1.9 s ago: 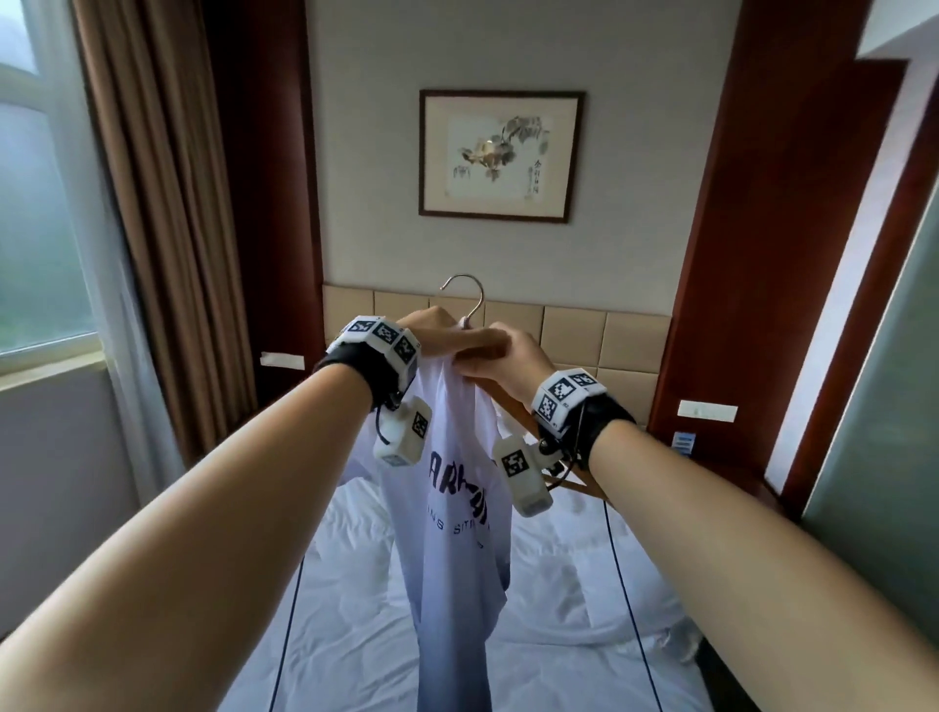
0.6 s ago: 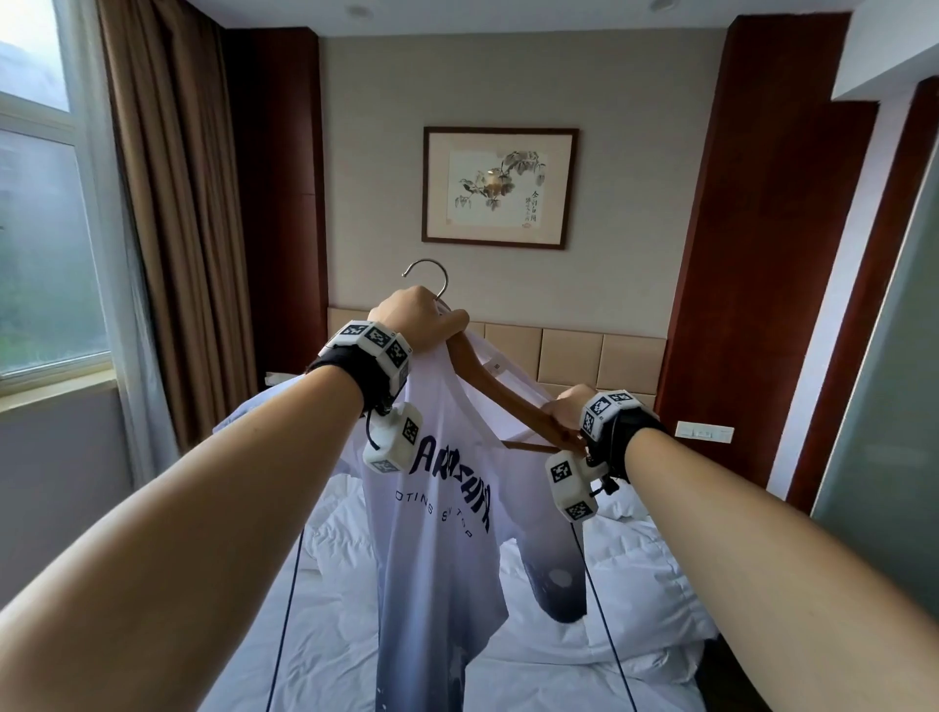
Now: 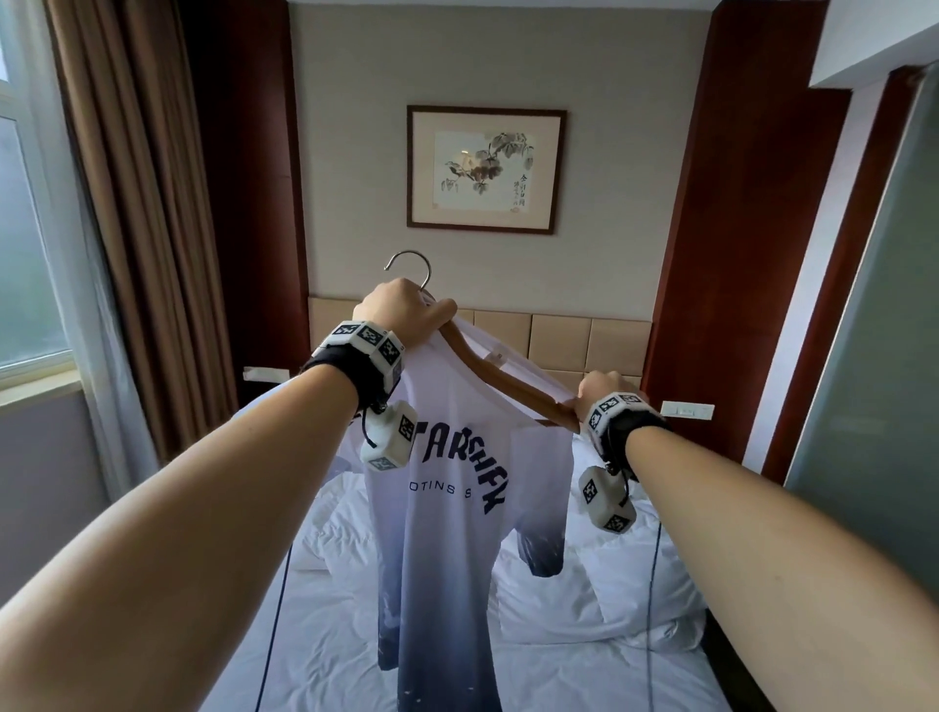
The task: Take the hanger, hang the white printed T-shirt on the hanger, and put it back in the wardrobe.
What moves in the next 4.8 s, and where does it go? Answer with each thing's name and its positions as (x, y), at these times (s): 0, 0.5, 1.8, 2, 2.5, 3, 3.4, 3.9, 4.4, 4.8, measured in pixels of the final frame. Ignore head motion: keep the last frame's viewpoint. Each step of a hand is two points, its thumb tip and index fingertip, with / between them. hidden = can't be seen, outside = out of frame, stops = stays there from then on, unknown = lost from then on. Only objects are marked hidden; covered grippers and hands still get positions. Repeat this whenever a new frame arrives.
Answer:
wooden hanger with metal hook: (453, 339) (398, 339) (498, 392) (534, 394) (599, 436) (638, 482) (592, 553) (514, 561) (454, 548) (378, 562)
white printed T-shirt: (452, 496) (408, 498) (479, 592) (503, 615) (558, 710) outside outside outside outside outside
left hand: (444, 307)/(417, 326) (391, 312)/(361, 327) (496, 360)/(471, 398) (505, 367)/(483, 418) (501, 436)/(492, 481) (436, 503)/(437, 520) (382, 581)/(376, 583) (292, 577)/(295, 596) (258, 570)/(255, 594) (333, 555)/(340, 561)
right hand: (563, 403)/(584, 408) (544, 405)/(553, 404) (517, 426)/(524, 414) (552, 432)/(568, 426) (622, 474)/(643, 474) (643, 526)/(675, 538) (596, 588)/(623, 608) (521, 590)/(543, 604) (455, 577)/(475, 586) (385, 587)/(413, 586)

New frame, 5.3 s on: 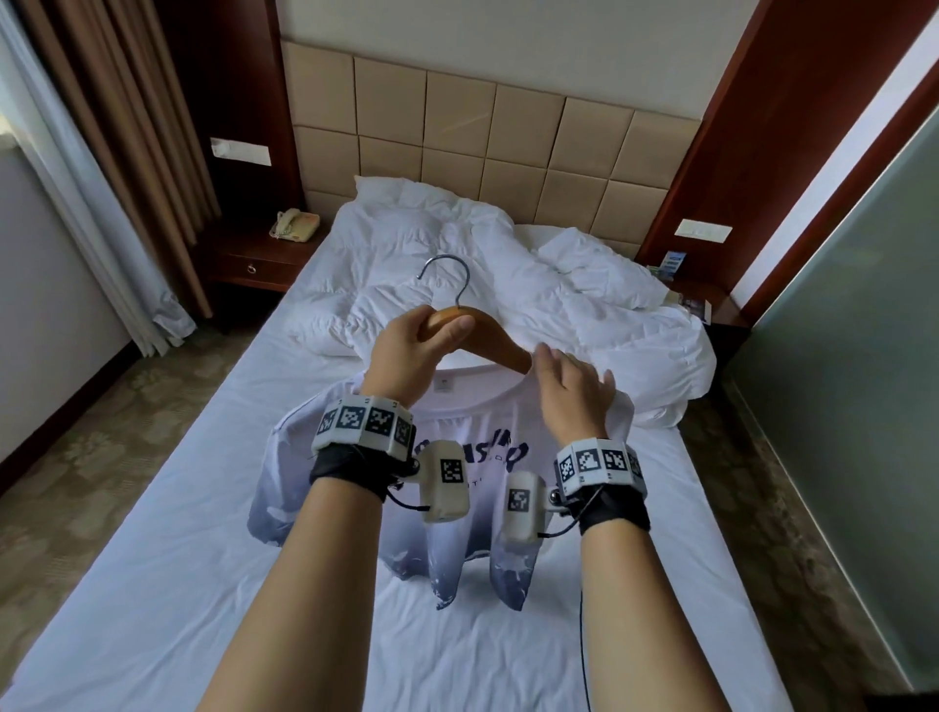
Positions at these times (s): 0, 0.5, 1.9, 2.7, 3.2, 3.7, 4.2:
wooden hanger with metal hook: (467, 327) (468, 326) (500, 335) (620, 385) (851, 457) outside hidden
white printed T-shirt: (472, 467) (476, 468) (497, 490) (586, 519) (782, 629) outside outside
left hand: (473, 314)/(447, 340) (463, 307)/(437, 335) (500, 320)/(475, 344) (617, 365)/(578, 383) (853, 438)/(783, 447) outside unknown
right hand: (543, 348)/(534, 364) (610, 366)/(595, 373) (599, 364)/(586, 375) (593, 447)/(584, 447) (885, 511)/(895, 486) outside unknown

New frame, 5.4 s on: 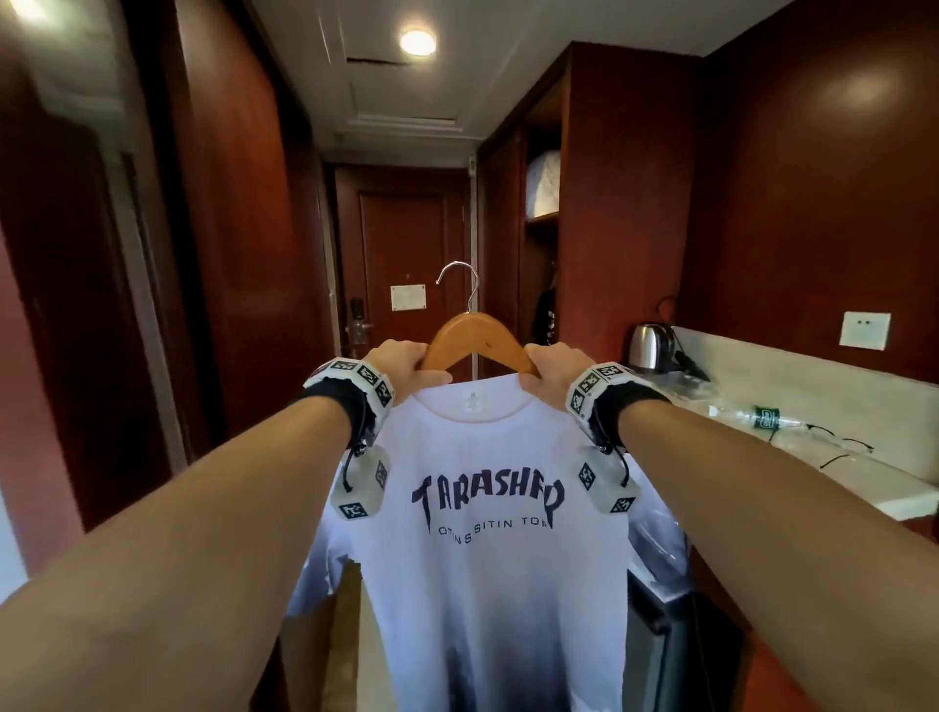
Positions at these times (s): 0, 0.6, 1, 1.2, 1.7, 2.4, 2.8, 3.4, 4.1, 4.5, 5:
wooden hanger with metal hook: (474, 335) (463, 288) (459, 278) (465, 281) (493, 267) (531, 267) (547, 269) (556, 265) (555, 277) stops
white printed T-shirt: (487, 543) (465, 399) (453, 363) (459, 357) (488, 333) (522, 324) (543, 321) (553, 315) stops
left hand: (450, 380)/(428, 382) (450, 312)/(442, 314) (449, 297)/(443, 298) (455, 298)/(450, 300) (484, 280)/(476, 282) (524, 279)/(521, 278) (543, 281)/(542, 277) (552, 276)/(551, 274) (553, 271)/(554, 269) (556, 265)/(552, 266) (556, 270)/(552, 276)
right hand: (523, 375)/(535, 379) (491, 312)/(495, 315) (481, 300)/(482, 302) (485, 301)/(487, 303) (506, 284)/(511, 285) (537, 279)/(542, 277) (551, 276)/(555, 273) (561, 272)/(564, 272) (555, 286)/(558, 279) stops

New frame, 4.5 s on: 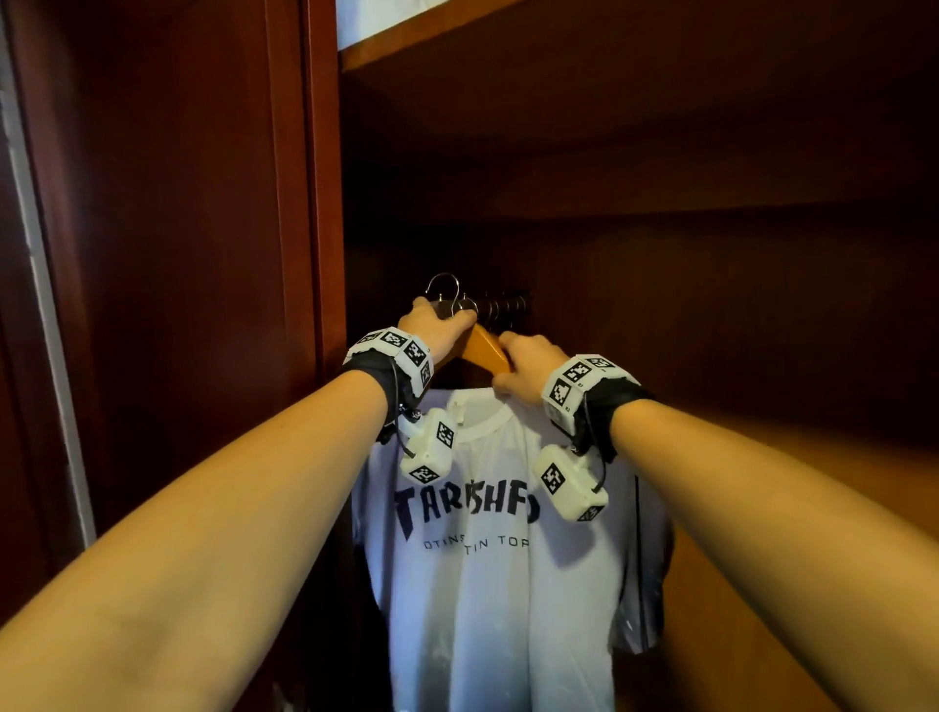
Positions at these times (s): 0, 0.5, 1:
wooden hanger with metal hook: (475, 344) (472, 365) (462, 375)
white printed T-shirt: (499, 551) (505, 567) (466, 572)
left hand: (470, 313)/(435, 314) (467, 332)/(436, 350) (490, 362)/(440, 355)
right hand: (495, 393)/(494, 358) (489, 412)/(491, 369) (498, 440)/(504, 425)

